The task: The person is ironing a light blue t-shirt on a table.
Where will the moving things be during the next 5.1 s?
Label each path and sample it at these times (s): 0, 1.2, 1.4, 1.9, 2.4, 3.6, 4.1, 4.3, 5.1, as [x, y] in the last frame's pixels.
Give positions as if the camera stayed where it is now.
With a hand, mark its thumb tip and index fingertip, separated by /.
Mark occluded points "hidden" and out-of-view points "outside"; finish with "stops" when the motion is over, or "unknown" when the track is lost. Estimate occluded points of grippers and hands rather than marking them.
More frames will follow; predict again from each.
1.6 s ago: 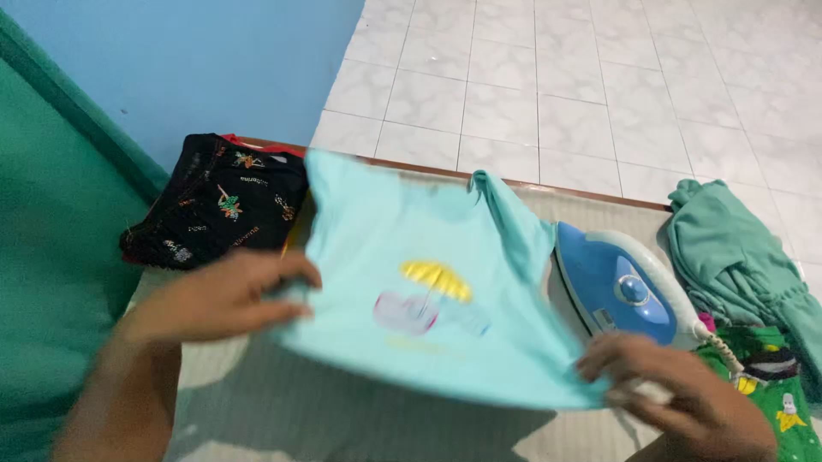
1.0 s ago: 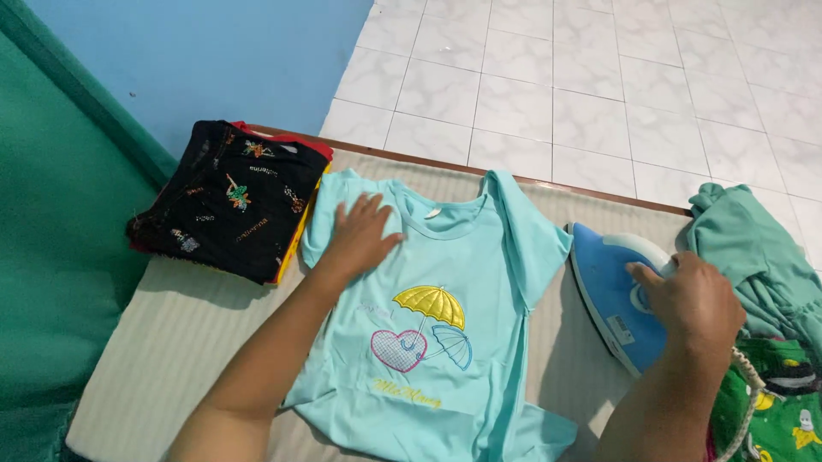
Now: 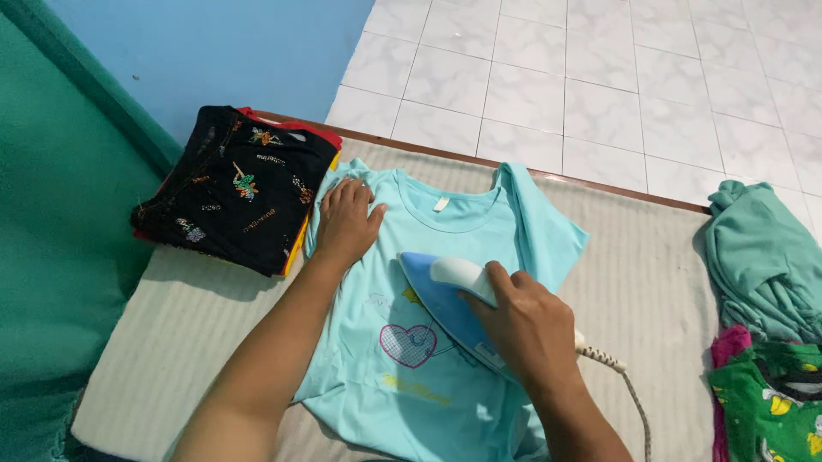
blue and white iron: [467, 305] [463, 287] [455, 271] [449, 284] [450, 276] [490, 306] [476, 270] [473, 280] [596, 308]
right hand: [465, 297]/[490, 275] [458, 274]/[492, 262] [449, 256]/[477, 242] [445, 276]/[472, 259] [444, 267]/[474, 253] [485, 298]/[519, 286] [468, 255]/[500, 246] [468, 264]/[499, 256] [593, 281]/[633, 286]

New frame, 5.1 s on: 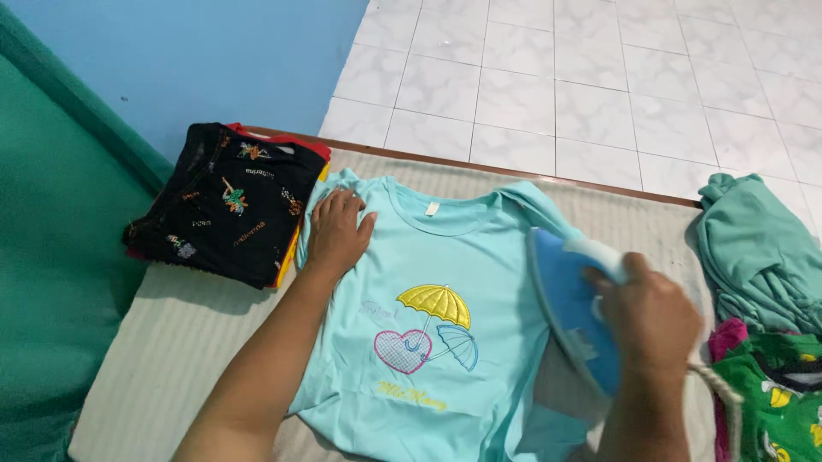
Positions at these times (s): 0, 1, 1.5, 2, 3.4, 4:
blue and white iron: [587, 302] [551, 262] [546, 285] [525, 254] [531, 283] [544, 301]
left hand: [374, 216]/[361, 205] [477, 226]/[467, 220] [475, 231]/[469, 223] [472, 228]/[468, 222] stops
right hand: [582, 275]/[623, 278] [545, 225]/[587, 231] [537, 253]/[579, 255] [517, 224]/[557, 225] [521, 254]/[563, 255] [533, 275]/[579, 277]

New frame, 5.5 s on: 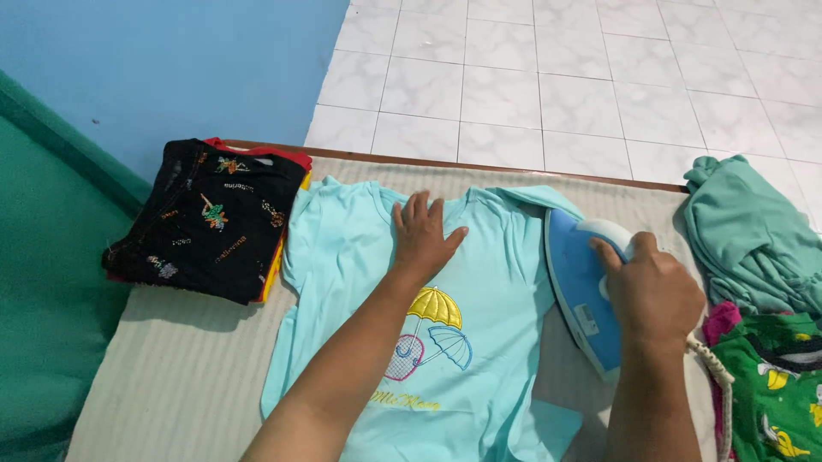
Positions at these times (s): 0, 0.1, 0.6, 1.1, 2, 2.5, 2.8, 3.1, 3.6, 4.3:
blue and white iron: [597, 284] [597, 283] [643, 298] [583, 283] [506, 243] [485, 241] [474, 234] [493, 260] [474, 239] [568, 283]
left hand: [463, 228]/[443, 202] [463, 230]/[446, 212] [441, 217]/[439, 206] [452, 216]/[429, 188] [423, 208]/[416, 200] [414, 204]/[411, 193] [412, 201]/[409, 192] [412, 202]/[408, 192] [413, 203]/[409, 193] [432, 215]/[423, 198]
right hand: [591, 247]/[639, 260] [590, 250]/[636, 262] [643, 259]/[690, 278] [581, 255]/[629, 262] [494, 215]/[530, 203] [471, 217]/[506, 201] [458, 207]/[493, 195] [482, 240]/[515, 224] [462, 211]/[498, 200] [563, 249]/[609, 257]

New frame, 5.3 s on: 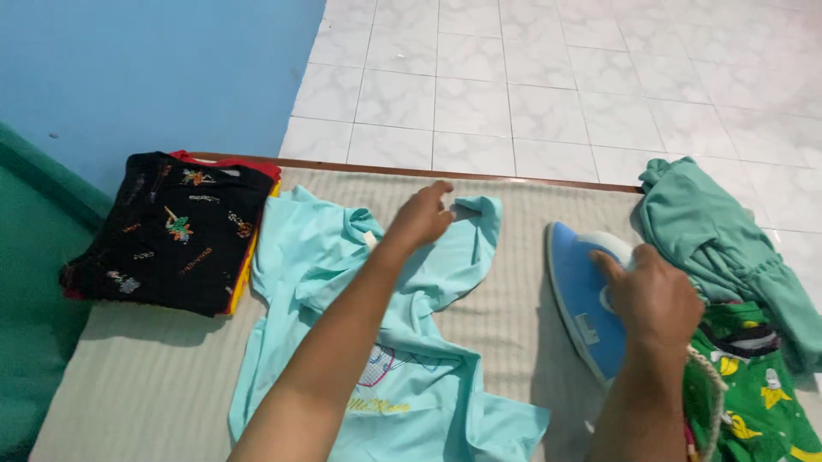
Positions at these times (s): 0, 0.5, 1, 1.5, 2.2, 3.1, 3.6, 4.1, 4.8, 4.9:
blue and white iron: [600, 296] [599, 300] [612, 300] [626, 288] [576, 282] [608, 279] [567, 287] [580, 286] [567, 285] [556, 282]
left hand: [456, 217]/[452, 196] [522, 200]/[543, 174] [485, 261]/[485, 253] [518, 277]/[516, 258] [453, 218]/[437, 207] [526, 266]/[532, 258] [462, 297]/[453, 263] [428, 283]/[422, 260] [403, 230]/[400, 217] [405, 234]/[403, 219]
right hand: [594, 258]/[635, 268] [595, 261]/[637, 265] [610, 261]/[660, 263] [627, 257]/[681, 263] [574, 253]/[619, 252] [609, 247]/[658, 249] [569, 254]/[612, 253] [573, 257]/[614, 254] [562, 260]/[601, 246] [547, 255]/[587, 243]

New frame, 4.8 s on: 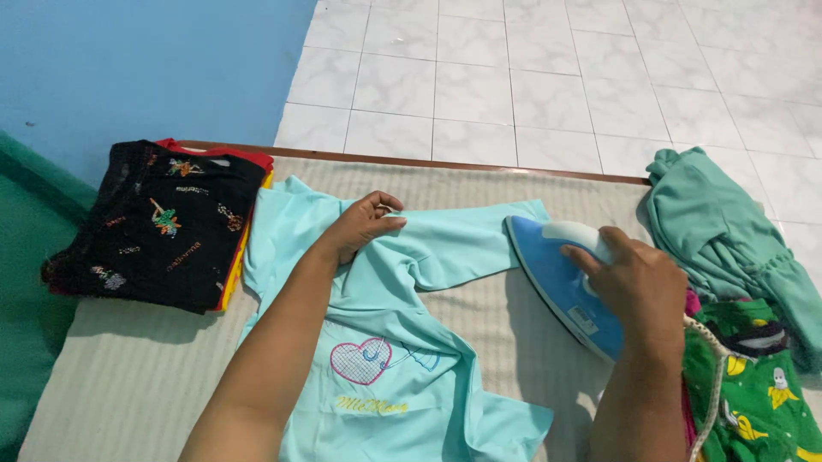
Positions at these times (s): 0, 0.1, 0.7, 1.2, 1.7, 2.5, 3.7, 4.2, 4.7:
blue and white iron: [569, 280] [558, 277] [512, 276] [477, 252] [466, 286] [537, 274] [499, 258] [483, 272] [465, 246]
right hand: [565, 254]/[605, 240] [550, 249]/[590, 238] [502, 244]/[541, 241] [466, 217]/[502, 217] [457, 263]/[495, 255] [532, 241]/[572, 241] [490, 222]/[530, 223] [472, 244]/[510, 242] [455, 212]/[491, 209]

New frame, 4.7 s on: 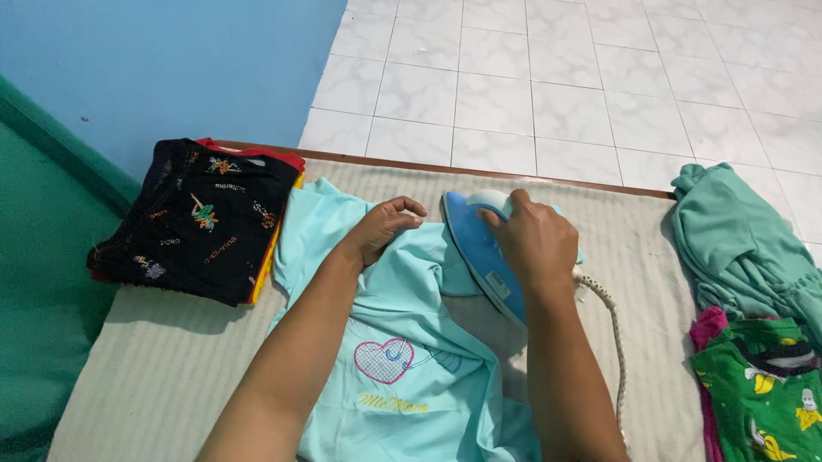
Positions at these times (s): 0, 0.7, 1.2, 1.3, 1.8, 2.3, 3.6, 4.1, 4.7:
blue and white iron: [489, 249] [481, 270] [479, 276] [479, 279] [470, 254] [474, 275] [470, 251] [476, 276] [478, 258]
right hand: [481, 215]/[517, 213] [471, 240]/[510, 236] [469, 249]/[506, 241] [469, 254]/[507, 249] [458, 222]/[495, 217] [460, 248]/[499, 243] [463, 216]/[498, 213] [465, 250]/[504, 242] [467, 226]/[501, 225]

